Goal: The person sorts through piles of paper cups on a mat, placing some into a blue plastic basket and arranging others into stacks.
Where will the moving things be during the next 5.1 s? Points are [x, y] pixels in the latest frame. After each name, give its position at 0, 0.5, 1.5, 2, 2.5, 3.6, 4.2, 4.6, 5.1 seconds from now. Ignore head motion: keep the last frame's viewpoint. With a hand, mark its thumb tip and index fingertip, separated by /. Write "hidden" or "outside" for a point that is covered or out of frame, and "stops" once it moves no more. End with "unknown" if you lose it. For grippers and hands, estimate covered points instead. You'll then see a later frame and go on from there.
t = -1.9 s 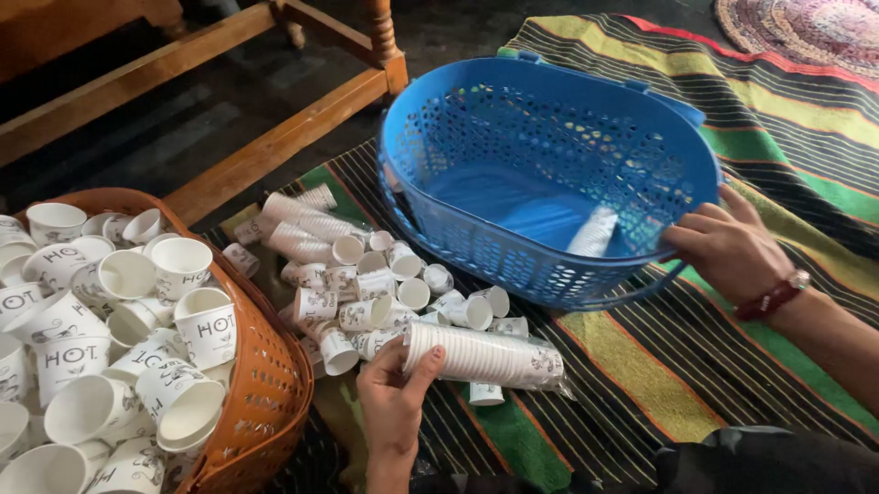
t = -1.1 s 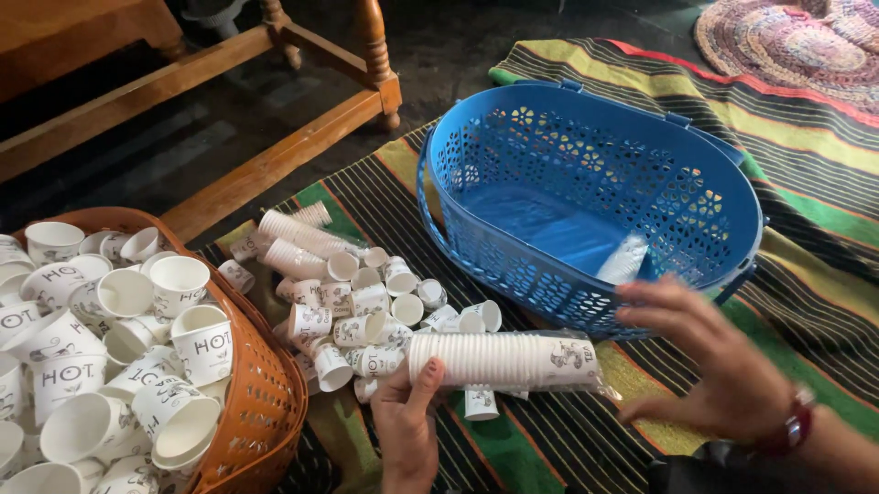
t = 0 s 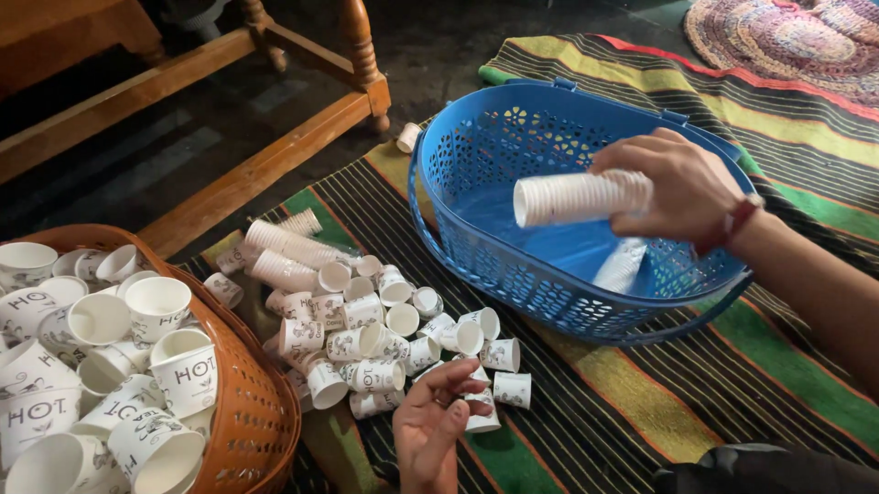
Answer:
blue plastic basket: [580, 213] [580, 213] [575, 174] [558, 195] [546, 211] [615, 201] stops
plastic-wrapped sleeve of paper cups: [582, 196] [576, 238] [650, 258] stops
small printed paper cup: [409, 137] [409, 137] hidden hidden hidden [501, 390] [495, 439] [488, 435] [493, 443]
small printed paper cup: [482, 413] [482, 413] [482, 413] [482, 413] [482, 413] [482, 413] [482, 413] [511, 398] [518, 390]
left hand: [461, 405]/[464, 364] [451, 401]/[447, 380] [383, 124]/[378, 121] [395, 125]/[387, 119] [382, 98]/[367, 86] [491, 395]/[471, 374] [495, 426]/[472, 402] [483, 426]/[473, 404] [491, 429]/[475, 412]
right hand: [617, 225]/[597, 174] [607, 240]/[577, 222] [671, 279]/[658, 250] unknown

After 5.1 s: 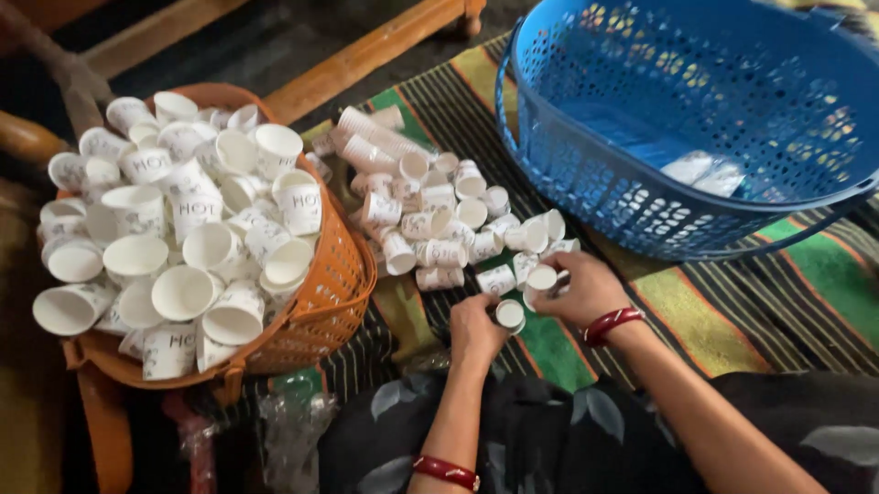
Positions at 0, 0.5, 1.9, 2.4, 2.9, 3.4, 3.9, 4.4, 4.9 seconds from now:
small printed paper cup: [541, 281] [521, 299] [503, 313] [503, 313] [503, 313] hidden hidden hidden hidden
small printed paper cup: [572, 283] [572, 283] [572, 283] [569, 282] [538, 287] [521, 314] [520, 318] [515, 318] [514, 315]
left hand: [511, 317]/[499, 302] [474, 319]/[473, 309] [484, 307]/[474, 303] [483, 303]/[473, 301] [475, 306]/[467, 301] [474, 286]/[472, 276] [481, 278]/[485, 261] [480, 288]/[482, 257] [480, 303]/[460, 283]
right hand: [535, 305]/[544, 273] [522, 317]/[512, 281] [535, 307]/[522, 272] [549, 294]/[568, 268] [524, 305]/[520, 269] [520, 325]/[498, 293] [516, 329]/[501, 299] stops

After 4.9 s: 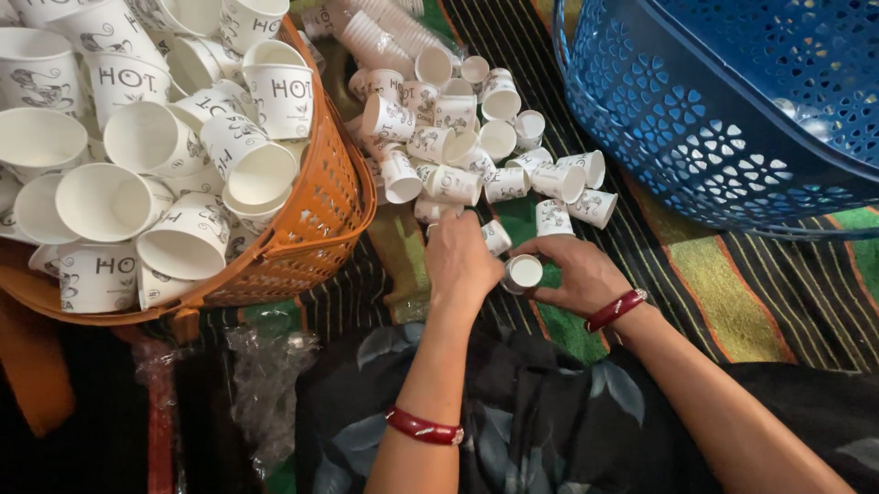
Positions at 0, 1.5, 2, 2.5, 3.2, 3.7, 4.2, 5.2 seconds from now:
small printed paper cup: [494, 239] [517, 240] [513, 243] [514, 244] [504, 251] hidden hidden hidden
small printed paper cup: [554, 220] [554, 220] [545, 217] [545, 238] [522, 235] [512, 247] [506, 243] [504, 249]
small printed paper cup: [592, 207] [592, 207] [592, 207] [592, 207] [592, 207] [592, 207] [592, 207] [575, 222]
left hand: [497, 257]/[476, 230] [519, 252]/[511, 225] [511, 249]/[508, 228] [518, 252]/[513, 229] [514, 261]/[508, 228] [482, 243]/[489, 217] [485, 242]/[491, 214] [479, 247]/[489, 220]
right hand: [528, 292]/[518, 254] [551, 269]/[572, 260] [542, 220]/[570, 215] [539, 259]/[563, 224] [533, 258]/[528, 211] [523, 271]/[517, 231] [513, 269]/[513, 226] [568, 236]/[592, 203]

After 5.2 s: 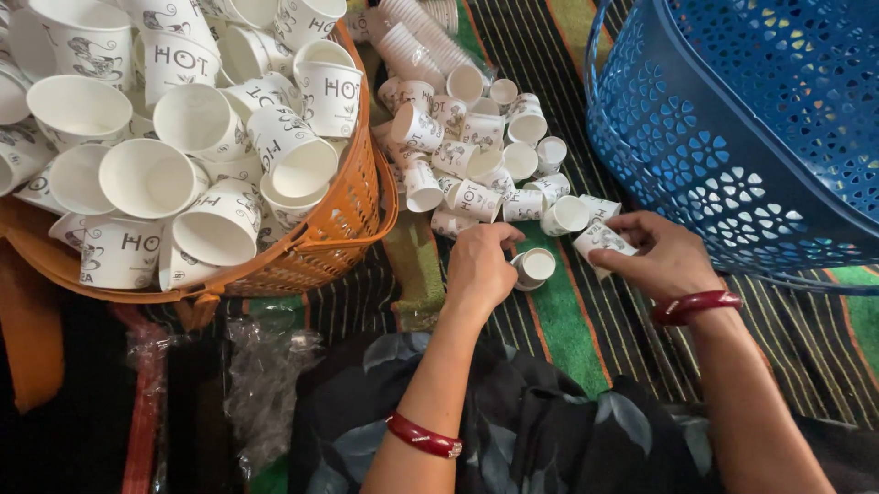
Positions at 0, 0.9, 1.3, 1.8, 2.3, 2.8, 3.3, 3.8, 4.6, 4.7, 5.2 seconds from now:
small printed paper cup: [603, 247] [546, 256] [536, 262] [533, 264] [536, 262] [535, 262] [533, 264] hidden hidden hidden hidden
small printed paper cup: [600, 210] [600, 210] [600, 210] [600, 210] [604, 227] [619, 211] [569, 238] [547, 256] stops
left hand: [507, 262]/[519, 237] [534, 295]/[525, 234] [539, 290]/[534, 232] [536, 286]/[534, 247] [539, 284]/[537, 244] [538, 284]/[536, 244] [536, 283]/[528, 237] [538, 291]/[530, 237] [541, 285]/[535, 239] stops
right hand: [595, 260]/[619, 231] [541, 282]/[556, 219] [535, 287]/[555, 216] [574, 258]/[588, 212] [591, 242]/[619, 215] [618, 220]/[623, 201] [562, 265]/[576, 217] [547, 279]/[554, 237] [545, 286]/[549, 243] [552, 289]/[549, 238] [572, 255]/[571, 197]

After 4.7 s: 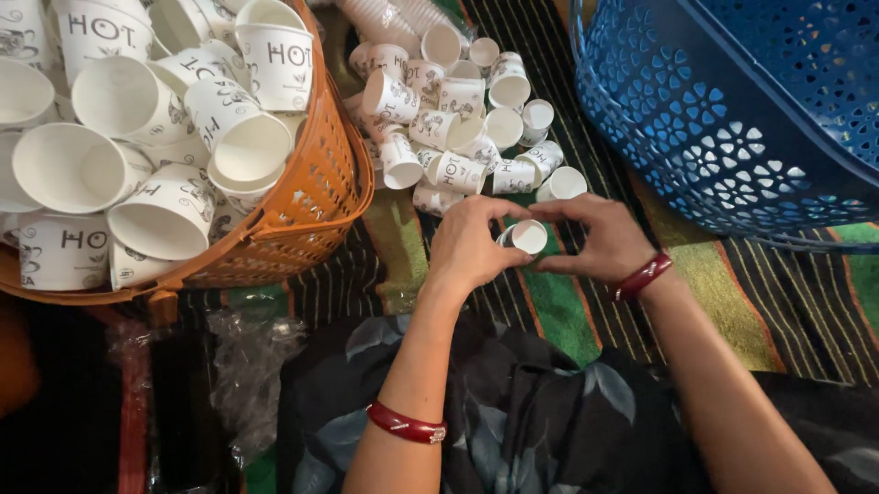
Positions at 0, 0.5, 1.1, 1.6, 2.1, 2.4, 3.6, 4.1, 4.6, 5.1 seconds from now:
small printed paper cup: [562, 187] [562, 187] [582, 208] [571, 209] [537, 232] [532, 237] [518, 236] [526, 235] [524, 238] hidden
small printed paper cup: [541, 158] [541, 158] [541, 158] [541, 158] [541, 158] [541, 158] [540, 181] [555, 198] [568, 195] [535, 231]
right hand: [541, 265]/[537, 211] [561, 228]/[558, 167] [584, 232]/[603, 192] [554, 246]/[558, 187] [533, 259]/[530, 209] [528, 263]/[529, 216] [554, 213]/[553, 167] [557, 219]/[559, 180] [570, 221]/[582, 167] [548, 254]/[528, 204]

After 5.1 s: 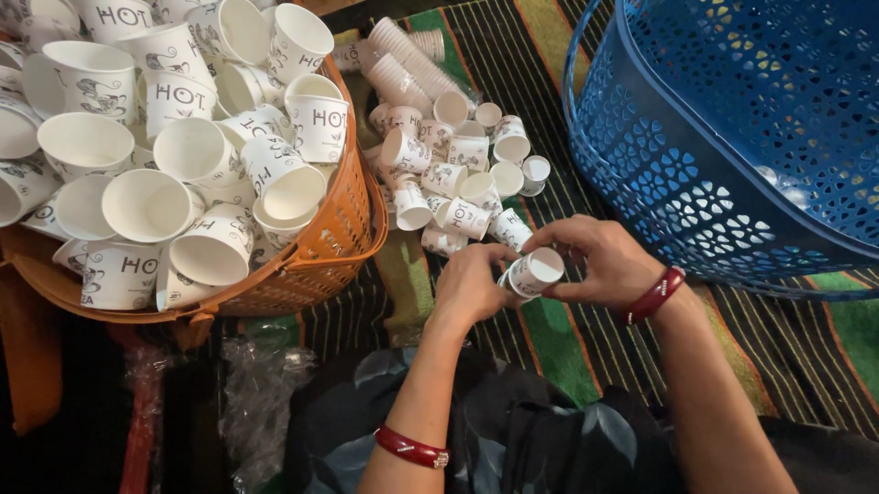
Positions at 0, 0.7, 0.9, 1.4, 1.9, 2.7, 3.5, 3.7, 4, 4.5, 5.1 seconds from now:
small printed paper cup: [511, 229] [511, 229] [511, 229] [511, 229] [511, 229] [552, 244] [533, 274] stops
left hand: [519, 303]/[517, 261] [512, 297]/[513, 258] [511, 294]/[508, 259] [496, 286]/[505, 258] [498, 284]/[502, 257] [496, 285]/[505, 256] [502, 286]/[505, 255] [498, 288]/[505, 256] [496, 284]/[506, 255] [506, 288]/[511, 256] [509, 309]/[505, 266]
right hand: [548, 292]/[529, 246] [539, 298]/[518, 257] [541, 295]/[524, 257] [556, 256]/[540, 217] [518, 255]/[547, 217] [567, 261]/[565, 213] [545, 289]/[536, 251] [546, 292]/[536, 255] [546, 292]/[533, 257] [543, 294]/[534, 258] [542, 210]/[566, 166]

